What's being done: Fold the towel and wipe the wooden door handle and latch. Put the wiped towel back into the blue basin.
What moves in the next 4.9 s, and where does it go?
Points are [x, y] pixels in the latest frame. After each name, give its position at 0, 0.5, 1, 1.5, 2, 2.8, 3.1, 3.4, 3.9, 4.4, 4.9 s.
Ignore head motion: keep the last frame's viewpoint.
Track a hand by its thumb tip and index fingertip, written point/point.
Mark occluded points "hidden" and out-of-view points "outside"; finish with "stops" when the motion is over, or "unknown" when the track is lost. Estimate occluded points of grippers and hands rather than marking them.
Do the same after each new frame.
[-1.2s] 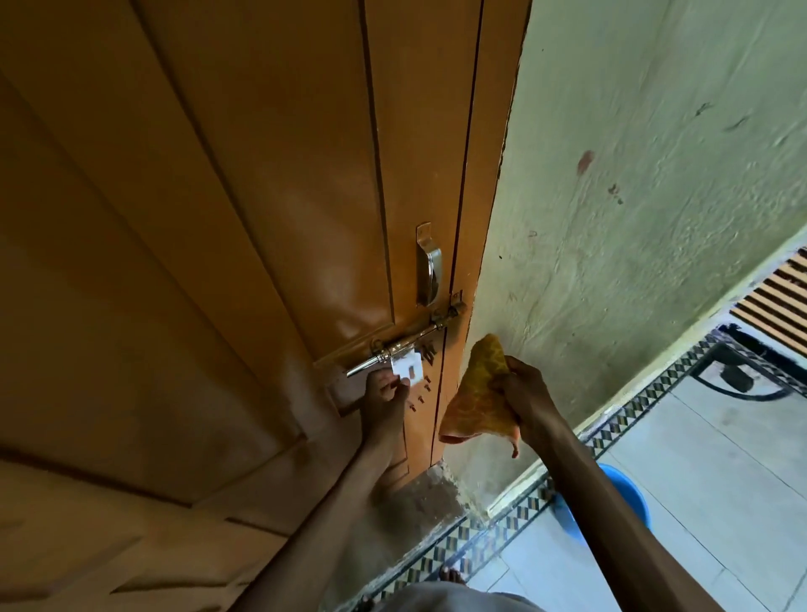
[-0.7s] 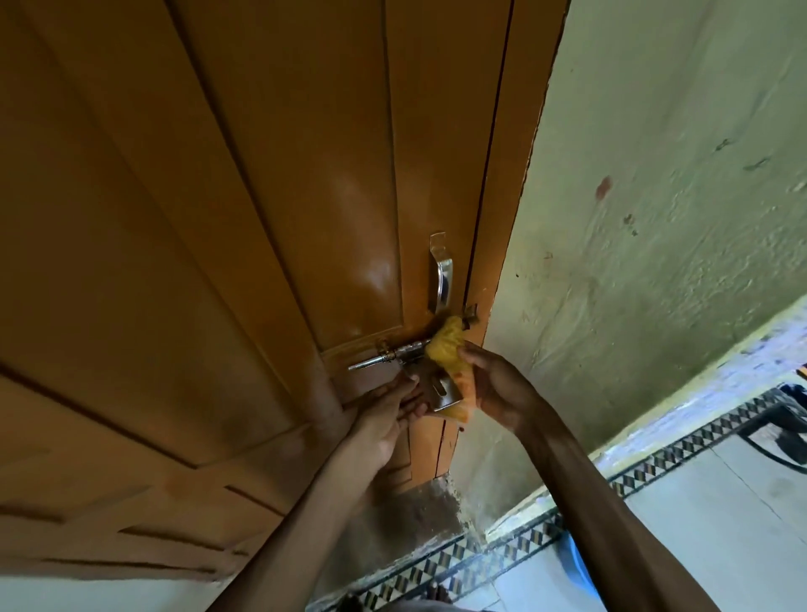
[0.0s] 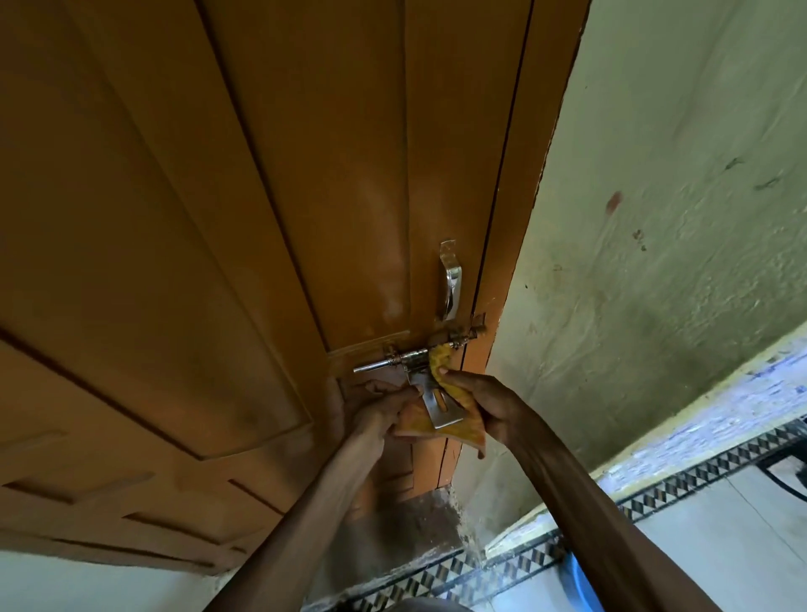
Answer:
yellow-orange towel: [454, 406] [448, 403] [455, 401] [455, 417] [471, 420] [437, 351] [427, 377] [459, 286] [451, 334] [459, 352] outside
metal door latch with slotted hasp: [436, 399] [434, 404] [430, 400] [429, 397] [427, 396] [412, 373] [410, 372] [417, 375] stops
left hand: [420, 392]/[417, 394] [416, 394]/[385, 389] [411, 402]/[403, 400] [420, 400]/[405, 378] [418, 403]/[410, 384] [365, 368]/[372, 372] [363, 374]/[365, 381] [361, 331]/[362, 332] [374, 325]/[372, 275] [368, 332]/[371, 277] [583, 570]/[579, 563]
right hand: [438, 373]/[428, 381] [435, 375]/[418, 375] [433, 377]/[423, 375] [438, 393]/[428, 386] [461, 396]/[475, 398] [432, 345]/[446, 338] [420, 352]/[429, 342] [461, 273]/[480, 263] [443, 331]/[458, 318] [460, 338]/[465, 335] [630, 532]/[568, 565]

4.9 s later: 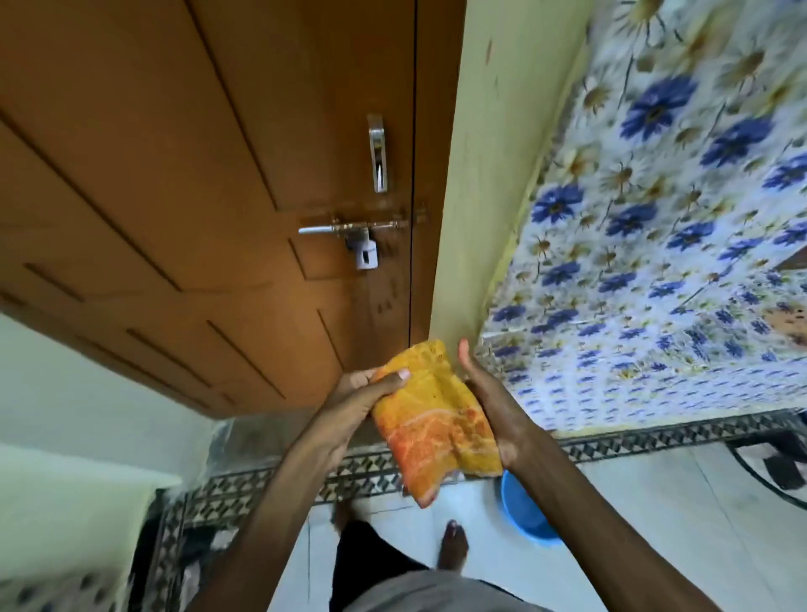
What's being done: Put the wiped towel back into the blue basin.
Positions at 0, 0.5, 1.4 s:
yellow-orange towel: [432, 420] [500, 503] [616, 533]
left hand: [409, 374]/[418, 380] [482, 475]/[468, 443] [571, 543]/[567, 533]
right hand: [447, 347]/[407, 378] [528, 494]/[504, 461] [630, 541]/[614, 516]

